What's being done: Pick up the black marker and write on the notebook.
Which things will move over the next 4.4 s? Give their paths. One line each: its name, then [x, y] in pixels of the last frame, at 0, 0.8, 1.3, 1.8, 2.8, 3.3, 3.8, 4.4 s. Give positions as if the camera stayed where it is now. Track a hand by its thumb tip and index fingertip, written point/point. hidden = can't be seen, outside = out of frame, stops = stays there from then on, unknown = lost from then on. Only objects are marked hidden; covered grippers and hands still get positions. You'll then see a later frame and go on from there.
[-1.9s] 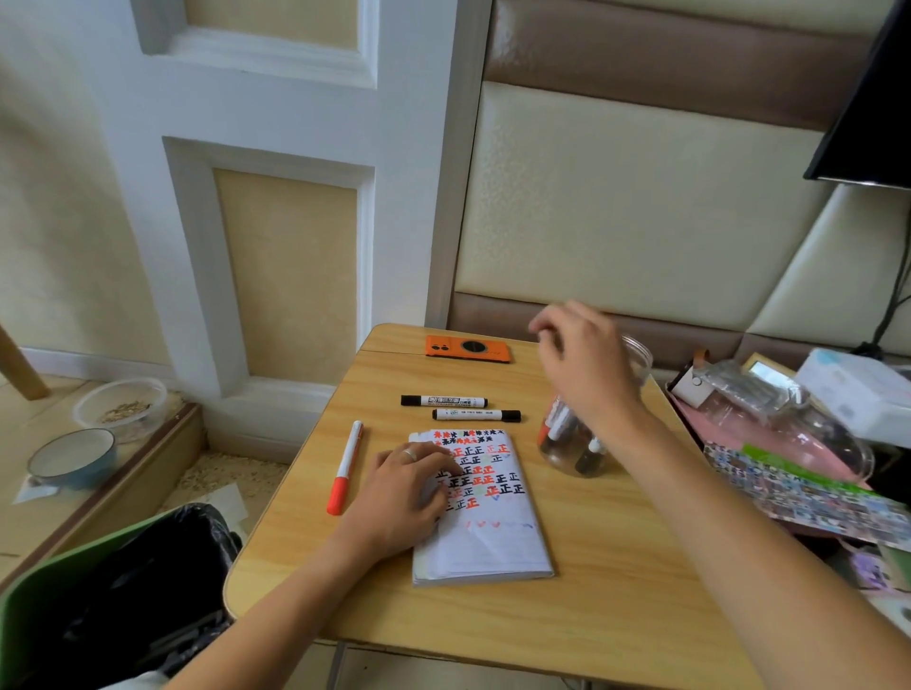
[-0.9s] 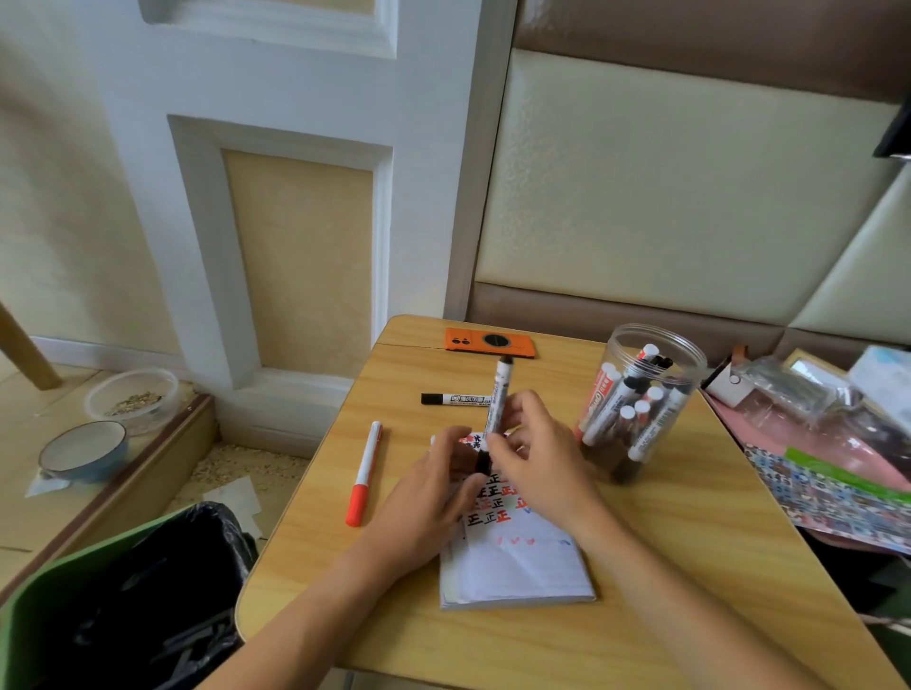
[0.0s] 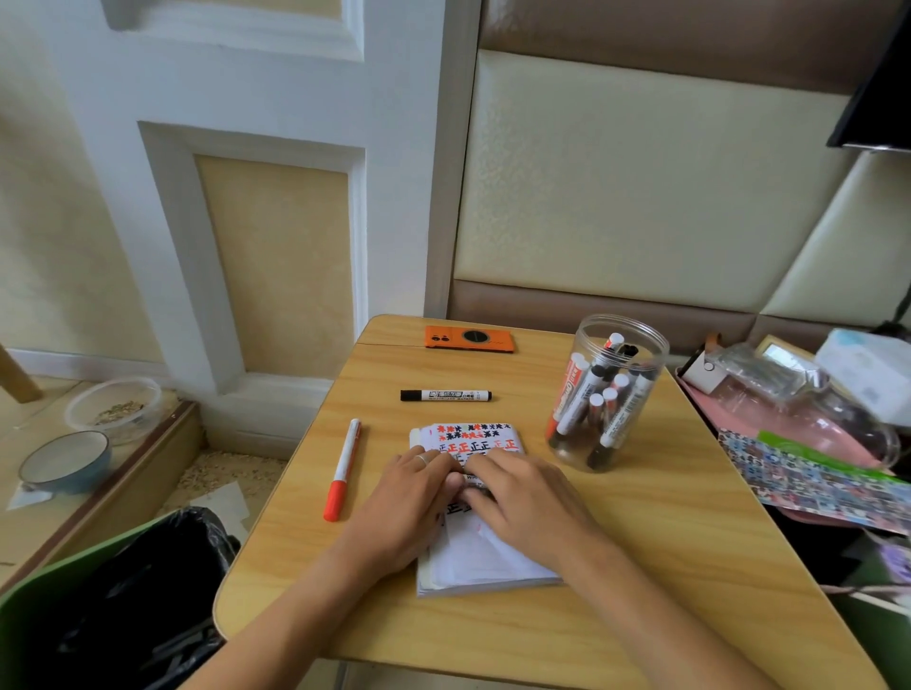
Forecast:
white marker with black cap: [477, 482] [489, 459] [521, 449] [559, 461] [543, 470] stops
left hand: [459, 467]/[454, 488] [453, 465]/[446, 468] [468, 489]/[469, 442] stops
right hand: [466, 486]/[474, 477] [488, 461]/[486, 452] [511, 449]/[504, 428] [504, 474]/[511, 480] [497, 483]/[514, 496] [502, 484]/[517, 496] [494, 488]/[512, 497] [504, 489]/[519, 496]

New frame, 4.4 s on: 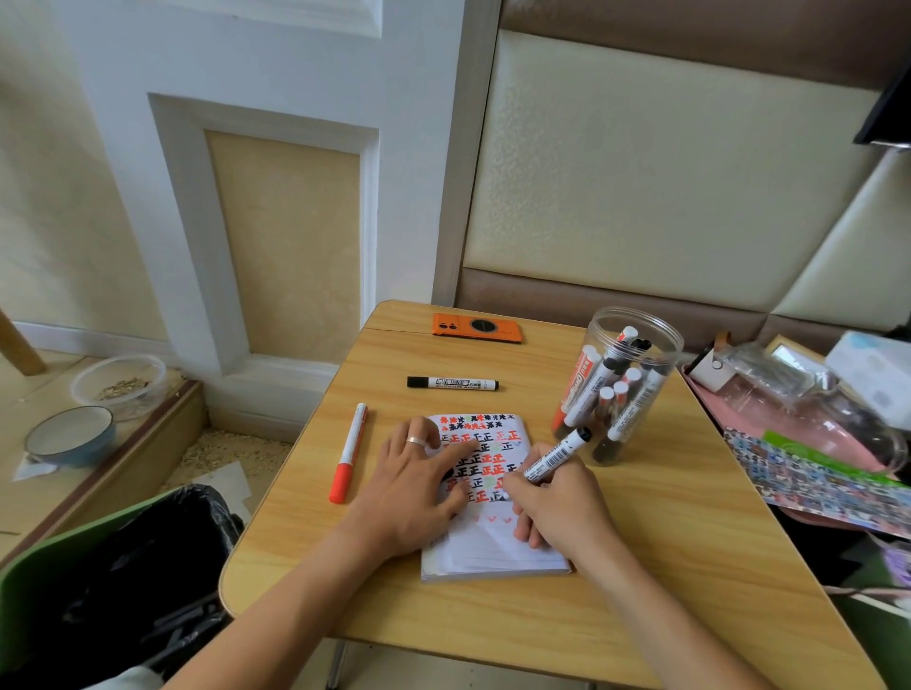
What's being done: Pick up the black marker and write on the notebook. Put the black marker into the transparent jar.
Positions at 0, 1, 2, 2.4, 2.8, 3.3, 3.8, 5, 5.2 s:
white marker with black cap: [552, 457] [523, 460] [492, 478] [488, 471] [578, 343] [633, 297] [608, 348] [594, 364] [594, 364]
left hand: [468, 477]/[474, 434] [460, 468]/[468, 443] [469, 476]/[465, 476] [472, 474]/[469, 470] [460, 467]/[469, 449] [460, 468]/[470, 452] [460, 471]/[469, 452] [451, 467]/[464, 445] [451, 470]/[450, 434]
right hand: [510, 479]/[525, 486] [468, 462]/[477, 465] [480, 486]/[487, 476] [493, 465]/[496, 462] [599, 305]/[605, 296] [646, 265]/[648, 252] [622, 304]/[609, 310] [460, 388]/[459, 380] [469, 387]/[468, 380]

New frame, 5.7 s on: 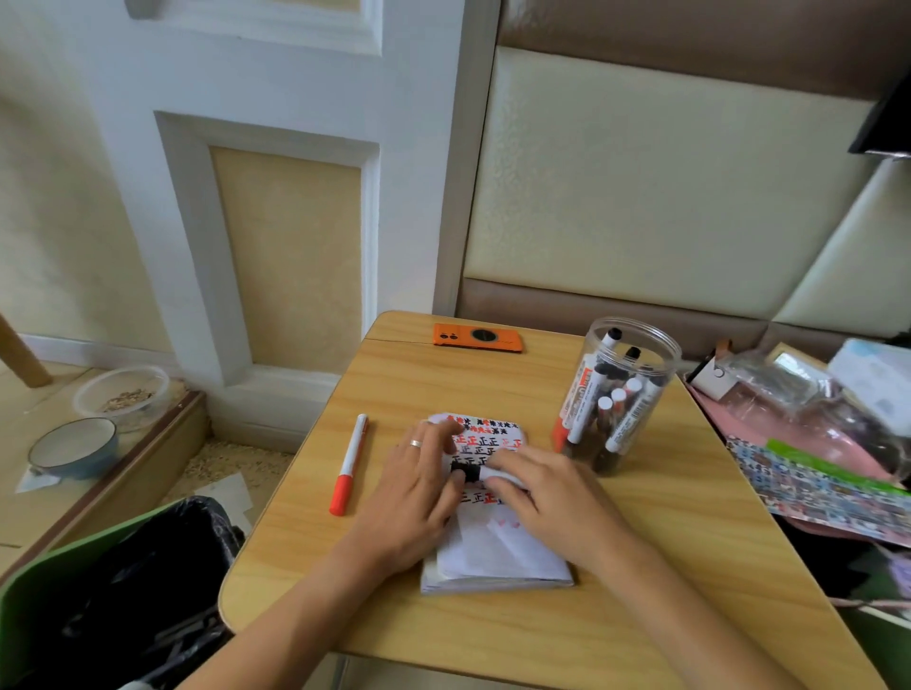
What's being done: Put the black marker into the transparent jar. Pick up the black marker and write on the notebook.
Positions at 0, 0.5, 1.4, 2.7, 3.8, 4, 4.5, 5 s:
white marker with black cap: [492, 475] [492, 487] [497, 485] [579, 472] [562, 479] stops
left hand: [460, 469]/[465, 440] [472, 474]/[471, 488] [469, 473]/[470, 483] [496, 523]/[500, 473] stops
right hand: [489, 476]/[487, 467] [481, 494]/[484, 483] [480, 484]/[482, 477] [534, 453]/[539, 462] [516, 487]/[532, 492] [520, 485]/[537, 489] stops

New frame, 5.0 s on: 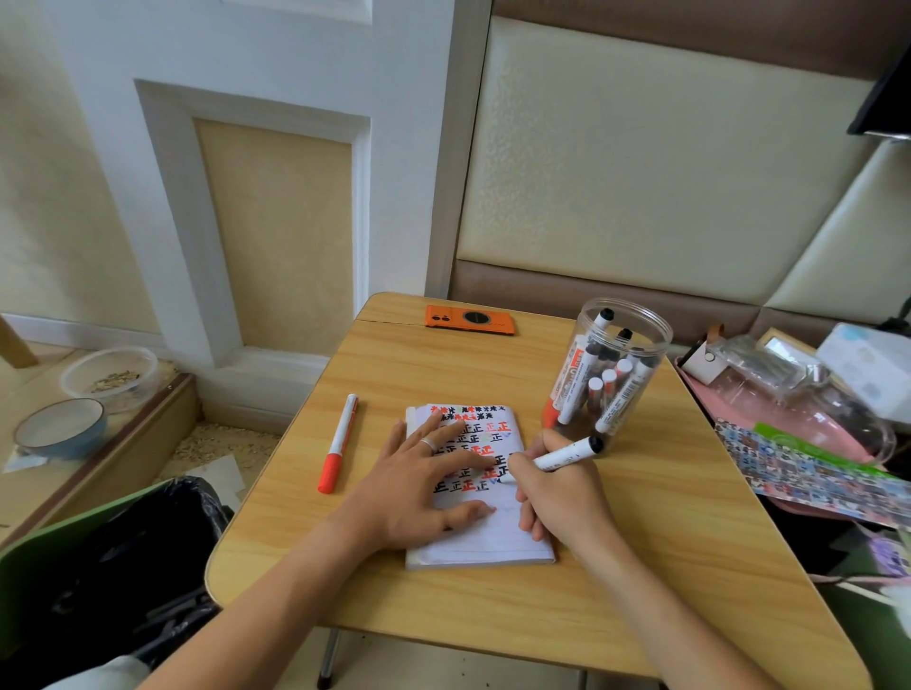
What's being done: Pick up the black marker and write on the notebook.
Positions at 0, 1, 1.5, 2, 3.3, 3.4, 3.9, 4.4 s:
white marker with black cap: [557, 458] [552, 458] [546, 461] [556, 456] [486, 466] [483, 468] [483, 467] [455, 441]
left hand: [488, 506]/[491, 454] [487, 503]/[491, 454] [486, 503]/[491, 452] [456, 474]/[493, 451] [474, 469]/[472, 452] [472, 470]/[472, 458] [462, 459]/[449, 472] [446, 454]/[435, 451]
right hand: [514, 462]/[529, 471] [511, 463]/[524, 474] [504, 467]/[519, 476] [516, 463]/[531, 473] [486, 452]/[488, 460] [476, 467]/[484, 461] [471, 466]/[479, 467] [501, 421]/[512, 410]

